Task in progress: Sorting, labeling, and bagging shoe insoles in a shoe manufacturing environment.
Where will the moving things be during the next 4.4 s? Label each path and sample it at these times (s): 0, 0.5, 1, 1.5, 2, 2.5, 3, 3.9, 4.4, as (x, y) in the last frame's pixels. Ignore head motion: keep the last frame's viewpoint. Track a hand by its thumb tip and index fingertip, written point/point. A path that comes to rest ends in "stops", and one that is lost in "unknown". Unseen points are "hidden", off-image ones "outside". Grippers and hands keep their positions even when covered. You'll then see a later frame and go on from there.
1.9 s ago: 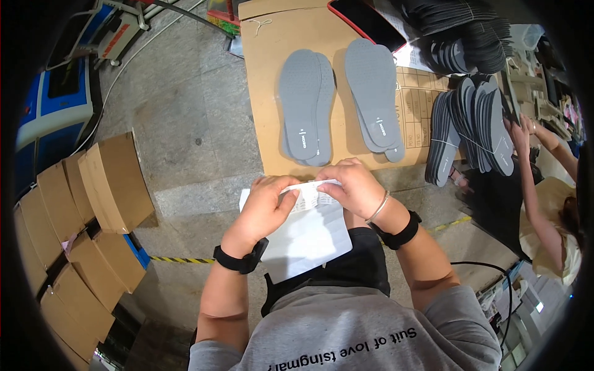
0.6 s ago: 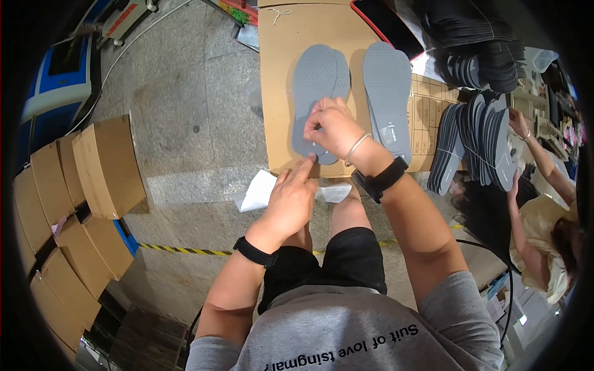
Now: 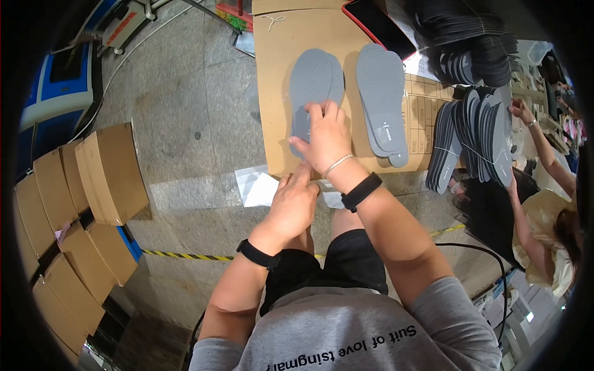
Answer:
white label sheet: (278, 188) (297, 196) (303, 204) (299, 209) (279, 189) (277, 188) (275, 189) (303, 202) (292, 198)
gray insole: (311, 91) (377, 94) (377, 94) (377, 94) (377, 94) (377, 94) (377, 94) hidden hidden
gray insole: (337, 83) (337, 83) (337, 83) (337, 83) (337, 83) (337, 83) (320, 93) (343, 97) (343, 97)
left hand: (312, 196)/(313, 193) (301, 194)/(300, 192) (305, 188)/(306, 186) (298, 185)/(298, 185) (309, 193)/(308, 191) (310, 192)/(308, 192) (306, 200)/(308, 197) (299, 186)/(298, 183) (295, 187)/(293, 184)
right hand: (300, 138)/(309, 108) (351, 154)/(363, 129) (322, 193)/(319, 181) (324, 178)/(323, 172) (310, 146)/(311, 142) (308, 147)/(310, 140) (301, 140)/(320, 112) (327, 195)/(320, 184) (320, 151)/(322, 147)

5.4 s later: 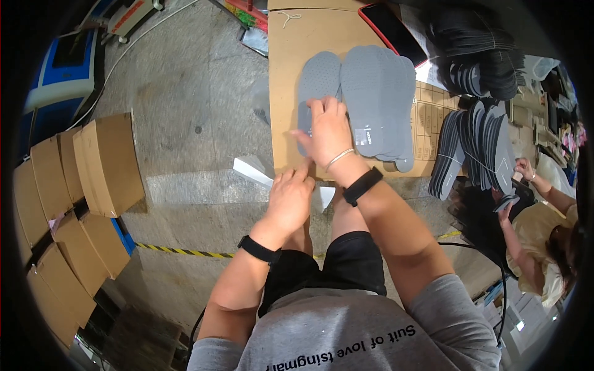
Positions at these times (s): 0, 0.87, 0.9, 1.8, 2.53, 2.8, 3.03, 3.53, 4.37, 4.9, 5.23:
white label sheet: (275, 184) (261, 186) (261, 185) (284, 203) (278, 217) (257, 217) (260, 168) (313, 70) (321, 49) (316, 50) (316, 50)
gray insole: (318, 91) (386, 99) (386, 99) (386, 99) (386, 99) (386, 99) (386, 99) (386, 99) hidden hidden hidden
gray insole: (321, 109) (321, 109) (321, 109) (321, 109) (345, 127) (457, 147) (452, 152) (442, 152) (458, 157) stops
stack of gray insoles: (384, 105) (384, 105) (384, 105) (384, 105) (384, 105) (384, 105) (384, 105) (384, 105) (380, 110) (372, 111) (373, 121)
left hand: (307, 191)/(308, 188) (301, 201)/(303, 195) (301, 202)/(303, 195) (249, 219)/(237, 202) (219, 229)/(209, 204) (182, 231)/(172, 199) (162, 212)/(152, 174) (188, 150)/(169, 103) (267, 86)/(248, 71) (340, 128)/(325, 122) (363, 158)/(359, 147)
right hand: (300, 133)/(310, 106) (323, 201)/(331, 188) (324, 199)/(330, 187) (328, 199)/(329, 186) (351, 193)/(369, 166) (436, 200)/(457, 189) (439, 193)/(456, 184) (437, 188)/(450, 176) (378, 132)/(417, 124) (368, 134)/(402, 126) (374, 148)/(383, 142)

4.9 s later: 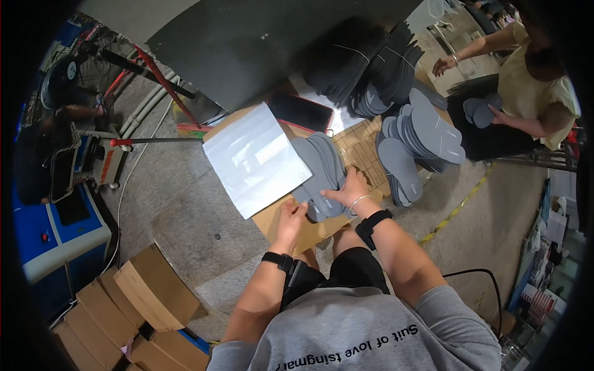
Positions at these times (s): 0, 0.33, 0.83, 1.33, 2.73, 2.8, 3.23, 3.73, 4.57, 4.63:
gray insole: (400, 168) (400, 168) (400, 168) (400, 168) (368, 163) (366, 162) hidden hidden hidden hidden
stack of gray insoles: (320, 176) (324, 185) (332, 189) (328, 198) (331, 195) (336, 195) (358, 174) (355, 170) (331, 184) (330, 184)
banded bundle of gray insoles: (395, 181) (395, 181) (395, 181) (395, 181) (370, 171) (368, 168) (374, 166) (377, 166) (359, 166) (359, 165)
left hand: (305, 204)/(296, 202) (332, 215)/(327, 207) (350, 212)/(339, 195) (329, 208)/(318, 174) (336, 203)/(340, 196) (340, 201)/(343, 194) (362, 181)/(364, 176) (358, 178)/(357, 171) (339, 189)/(339, 179) (337, 191)/(338, 181)
right hand: (327, 195)/(351, 168) (334, 204)/(343, 191) (341, 227)/(349, 187) (332, 207)/(335, 172) (381, 181)/(395, 169) (378, 182)/(393, 169) (373, 178)/(379, 176) (368, 174)/(381, 169) (355, 175)/(358, 161) (355, 177)/(358, 162)

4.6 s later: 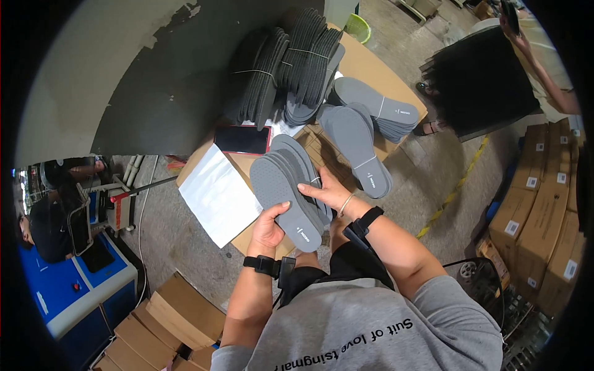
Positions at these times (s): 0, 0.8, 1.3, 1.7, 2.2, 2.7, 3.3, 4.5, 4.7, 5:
stack of gray insoles: (283, 198) (263, 266) (279, 299) (279, 297) (275, 289) (250, 271) (246, 260) (283, 243) (292, 222) (381, 186)
banded bundle of gray insoles: (307, 173) (277, 215) (293, 286) hidden hidden hidden hidden hidden hidden hidden
left hand: (284, 205)/(289, 194) (248, 273)/(250, 247) (258, 320)/(256, 251) (257, 324)/(270, 252) (256, 320)/(272, 262) (242, 305)/(252, 258) (241, 302)/(250, 246) (272, 270)/(270, 227) (286, 256)/(277, 202) (382, 223)/(358, 169)
right hand: (299, 188)/(312, 168) (286, 212)/(290, 181) (275, 281)/(271, 258) (276, 268)/(273, 264) (294, 237)/(297, 242) (353, 167)/(355, 171) (264, 209)/(264, 212) (291, 269)/(303, 225) (300, 264)/(317, 193) (399, 228)/(397, 162)

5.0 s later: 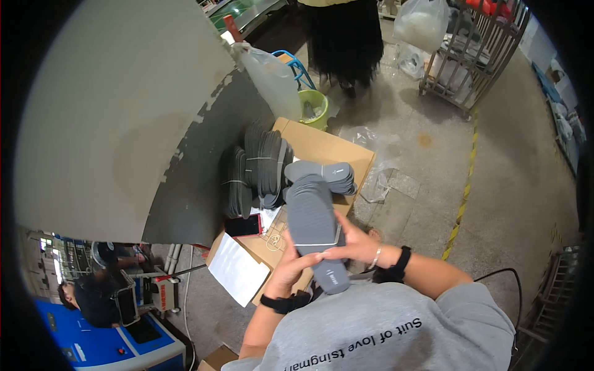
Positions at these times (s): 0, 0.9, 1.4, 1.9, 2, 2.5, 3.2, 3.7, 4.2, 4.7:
stack of gray insoles: (315, 232) (451, 179) (451, 166) (450, 164) (451, 153) (438, 136) (438, 166) (417, 225) (387, 284) hidden
clear plastic bag: (362, 144) (362, 144) (362, 144) (371, 145) (382, 140) (418, 100) (432, 174) (422, 246) (391, 301) (391, 272)
left hand: (319, 257)/(303, 225) (422, 180)/(413, 185) (393, 146)/(387, 132) (377, 139)/(375, 139) (379, 131)/(376, 132) (426, 105)/(427, 113) (480, 231)/(475, 223) (420, 276)/(420, 272) (434, 331)/(430, 330) (427, 323)/(419, 320)
right hand: (325, 257)/(329, 211) (454, 178)/(446, 182) (455, 160)/(448, 174) (456, 159)/(448, 172) (457, 149)/(447, 160) (447, 133)/(431, 137) (442, 144)/(431, 147) (421, 205)/(405, 198) (278, 154)/(242, 147) (283, 139)/(246, 138)

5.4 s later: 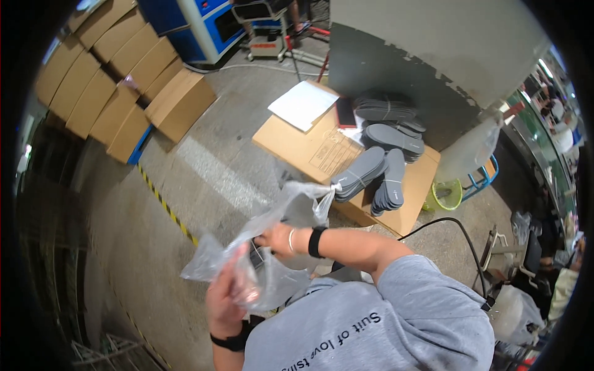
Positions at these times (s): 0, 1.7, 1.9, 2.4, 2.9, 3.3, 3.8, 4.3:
banded bundle of dark insoles: (258, 253) (248, 232) (243, 239) hidden hidden hidden hidden hidden
clear plastic bag: (265, 250) (233, 221) (237, 235) (289, 263) (355, 269) (402, 271) (417, 239) (384, 235)
left hand: (227, 266)/(244, 248) (177, 232)/(203, 222) (187, 239)/(207, 233) (269, 257)/(281, 265) (338, 263)/(340, 268) (369, 262)/(368, 266) (340, 255)/(335, 257) (295, 205)/(295, 210)
right hand: (277, 257)/(264, 241) (256, 246)/(245, 236) (275, 249)/(269, 238) (304, 267)/(312, 240) (386, 293)/(386, 292) (433, 255)/(431, 255) (401, 251)/(401, 251) (351, 202)/(358, 209)

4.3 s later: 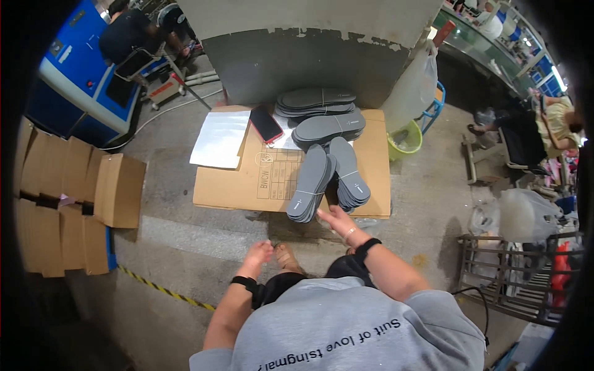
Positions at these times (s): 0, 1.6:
banded bundle of gray insoles: (310, 183) (283, 185)
left hand: (270, 242)/(273, 244) (267, 209)/(276, 194)
right hand: (320, 213)/(331, 210) (298, 196)/(294, 187)

